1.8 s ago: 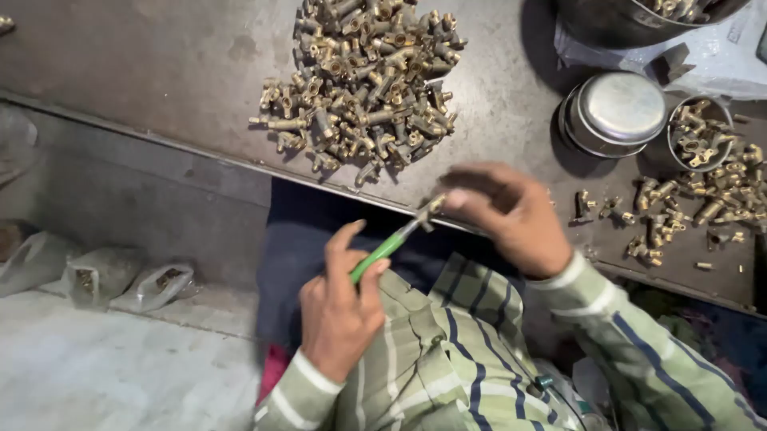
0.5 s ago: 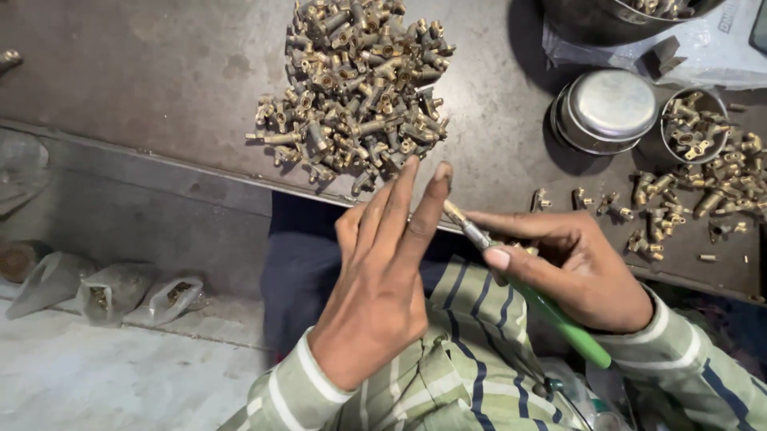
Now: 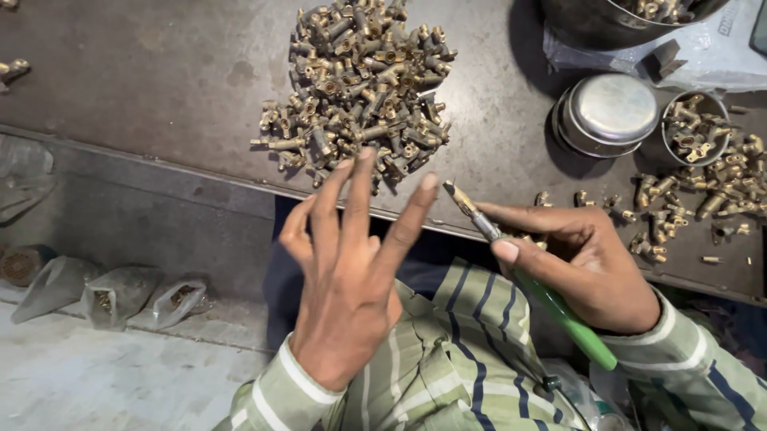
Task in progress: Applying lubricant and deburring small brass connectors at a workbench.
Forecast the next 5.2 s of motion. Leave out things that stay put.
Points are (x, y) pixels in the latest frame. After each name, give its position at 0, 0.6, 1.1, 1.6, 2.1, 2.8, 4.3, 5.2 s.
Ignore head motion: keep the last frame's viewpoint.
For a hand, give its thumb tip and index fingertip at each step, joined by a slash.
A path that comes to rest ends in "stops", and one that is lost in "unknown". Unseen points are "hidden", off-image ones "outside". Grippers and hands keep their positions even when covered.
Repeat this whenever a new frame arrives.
green-handled tool: (539, 291) (536, 286) (534, 284) (421, 191) (419, 209) (398, 231) (410, 234) (413, 255)
small brass connector: (536, 244) (531, 242) (520, 209) (510, 179) (500, 151) (477, 175) (496, 173) (502, 202)
left hand: (367, 260)/(432, 178) (368, 252)/(445, 191) (373, 236)/(442, 172) (403, 226)/(369, 185) (383, 247)/(391, 223) (371, 242)/(356, 204) (397, 245)/(381, 207) (400, 255)/(376, 205)
right hand: (503, 251)/(479, 209) (497, 245)/(475, 208) (502, 231)/(470, 204) (465, 174)/(444, 160) (535, 132)/(504, 128) (499, 176)/(486, 139) (543, 156)/(485, 144) (546, 204)/(524, 201)

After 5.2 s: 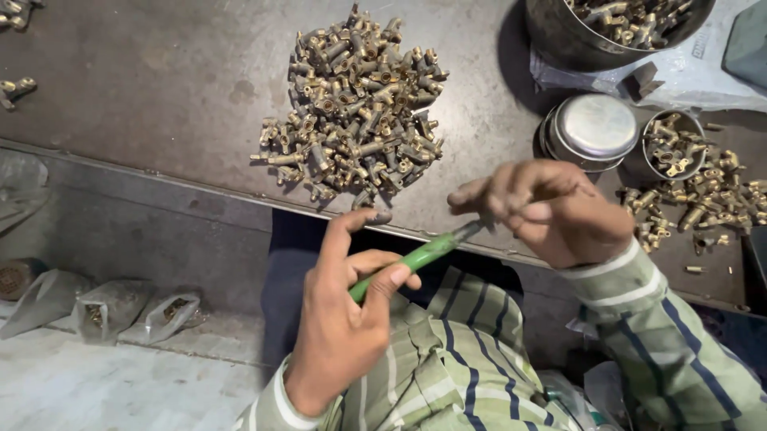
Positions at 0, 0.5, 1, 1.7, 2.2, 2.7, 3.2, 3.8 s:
green-handled tool: (413, 261) (394, 253) (389, 233) (381, 154) (391, 148) (414, 150) stops
round steel lubricant tin: (593, 131) (593, 131) (593, 131) (590, 124) (614, 117) (589, 165) (554, 188) (561, 175)
small brass connector: (497, 212) (474, 199) hidden hidden hidden hidden hidden hidden
left hand: (399, 263)/(377, 214) (382, 258)/(356, 207) (378, 242)/(352, 203) (375, 194)/(327, 136) (393, 238)/(379, 164) (483, 268)/(503, 176) (440, 222)/(510, 159) (540, 295)/(524, 177)
right hand: (538, 214)/(518, 211) (490, 199)/(476, 187) outside (550, 153)/(614, 85) (590, 128)/(646, 80) (664, 130)/(581, 116) (631, 143)/(563, 133) (650, 144)/(576, 120)

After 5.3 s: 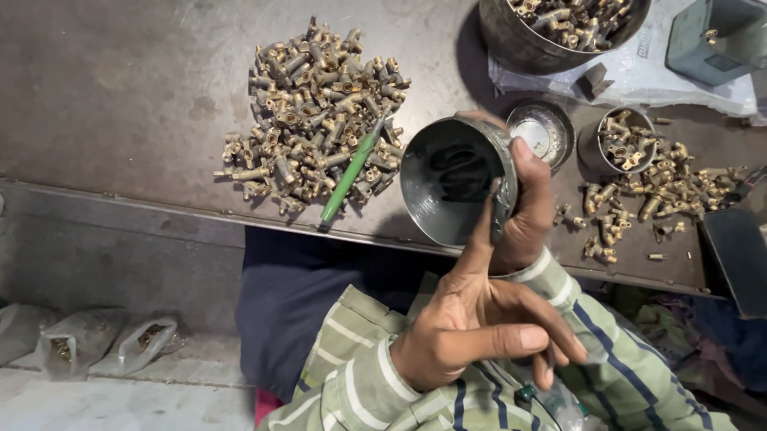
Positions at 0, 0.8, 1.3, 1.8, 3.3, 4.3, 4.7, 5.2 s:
green-handled tool: (352, 171) (352, 171) (352, 171) (354, 165) (362, 291) (402, 285) (434, 295) (516, 322)
round steel lubricant tin: (459, 181) (517, 166) (546, 125) (551, 140) stops
small brass connector: hidden hidden hidden hidden (417, 237) (461, 271) (488, 276) (527, 283)
left hand: (535, 330)/(502, 179) (427, 319)/(429, 197) (359, 239)/(318, 178) (344, 205)/(308, 147) (362, 310)/(341, 266) (393, 299)/(348, 250) (427, 313)/(393, 242) (409, 310)/(416, 247)
right hand: (530, 140)/(470, 119) (555, 134)/(517, 109) (505, 136)/(542, 93) (460, 142)/(466, 123) (433, 256)/(430, 240) (467, 232)/(436, 232) (457, 265)/(434, 246) (489, 288)/(461, 246)

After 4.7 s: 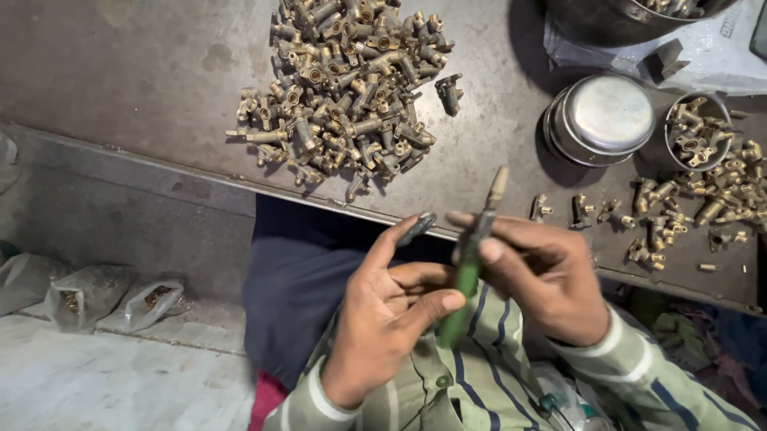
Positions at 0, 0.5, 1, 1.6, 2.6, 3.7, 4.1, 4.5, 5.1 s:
green-handled tool: (467, 275) (559, 313) (558, 316) (552, 311) (437, 238) (435, 251) (431, 246) (441, 241) (442, 259)
small brass connector: (522, 261) (568, 272) (562, 274) hidden (522, 188) (504, 185) (550, 145) (518, 190) (538, 180)
left hand: (453, 295)/(420, 216) (438, 289)/(455, 220) (434, 284)/(456, 220) (423, 282)/(463, 221) (405, 252)/(393, 209) (414, 264)/(398, 223) (413, 260)/(394, 218) (409, 263)/(402, 232) (411, 268)/(403, 219)
right hand: (489, 246)/(464, 224) (524, 273)/(495, 227) (518, 279)/(491, 229) (523, 265)/(489, 230) (548, 187)/(525, 156) (526, 184)/(509, 171) (574, 151)/(551, 147) (564, 171)/(521, 166) (573, 175)/(554, 163)

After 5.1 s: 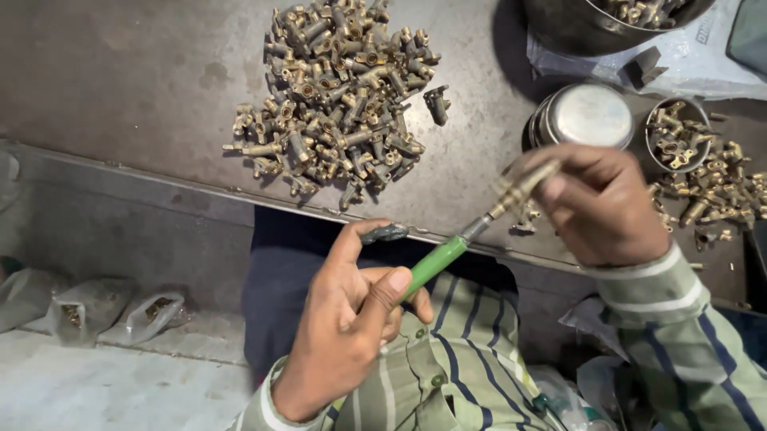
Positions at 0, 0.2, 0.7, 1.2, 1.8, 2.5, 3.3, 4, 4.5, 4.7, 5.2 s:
green-handled tool: (431, 265) (416, 256) (404, 263) (391, 249) (370, 234) (398, 255) (400, 265) (543, 298) (546, 310) stops
small brass connector: (525, 186) (500, 196) (486, 209) hidden hidden hidden hidden hidden hidden hidden hidden
small brass connector: (437, 105) (437, 105) (437, 105) (437, 105) (459, 138) (448, 224) (471, 170) (521, 247) (535, 265) (537, 264) (523, 257)
left hand: (403, 274)/(395, 227) (400, 267)/(380, 227) (384, 273)/(365, 224) (379, 258)/(347, 217) (358, 248)/(327, 209) (392, 281)/(388, 226) (386, 275)/(368, 229) (409, 283)/(408, 219) (398, 289)/(443, 222) (402, 285)/(440, 217) (387, 279)/(432, 210)
right hand: (558, 180)/(540, 169) (515, 206)/(495, 177) (501, 209)/(487, 196) (656, 1)/outside (466, 150)/(464, 125) (462, 235)/(442, 215) (487, 158)/(474, 137) (497, 262)/(470, 220) (496, 286)/(472, 232) (495, 283)/(472, 230) (493, 272)/(466, 231)

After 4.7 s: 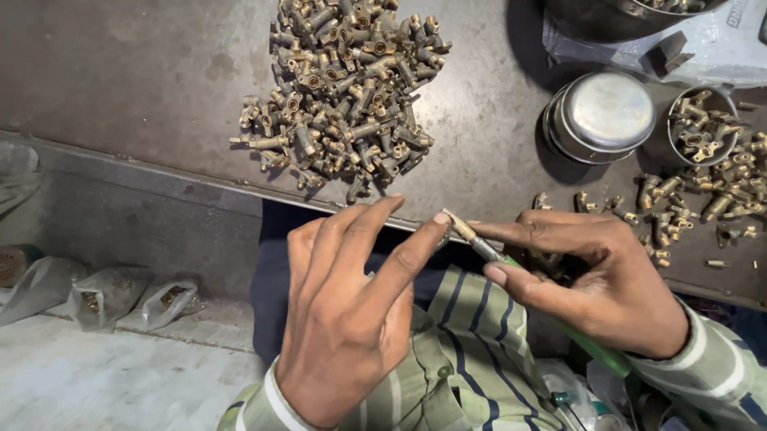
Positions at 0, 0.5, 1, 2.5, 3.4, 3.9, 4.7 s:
green-handled tool: (551, 306) (550, 307) (419, 224) (407, 244) (423, 254) (417, 248) (432, 261)
small brass connector: (542, 261) (529, 252) (489, 195) (510, 180) (497, 185) (517, 192) (567, 118)
left hand: (403, 280)/(441, 211) (387, 274)/(432, 204) (402, 252)/(378, 219) (378, 265)/(359, 227) (406, 266)/(395, 229) (397, 265)/(380, 232) (405, 269)/(407, 229)
right hand: (498, 279)/(474, 223) (497, 267)/(469, 224) (462, 207)/(447, 186) (532, 160)/(511, 139) (526, 173)/(509, 161) (558, 196)/(533, 172) (607, 108)/(584, 92)

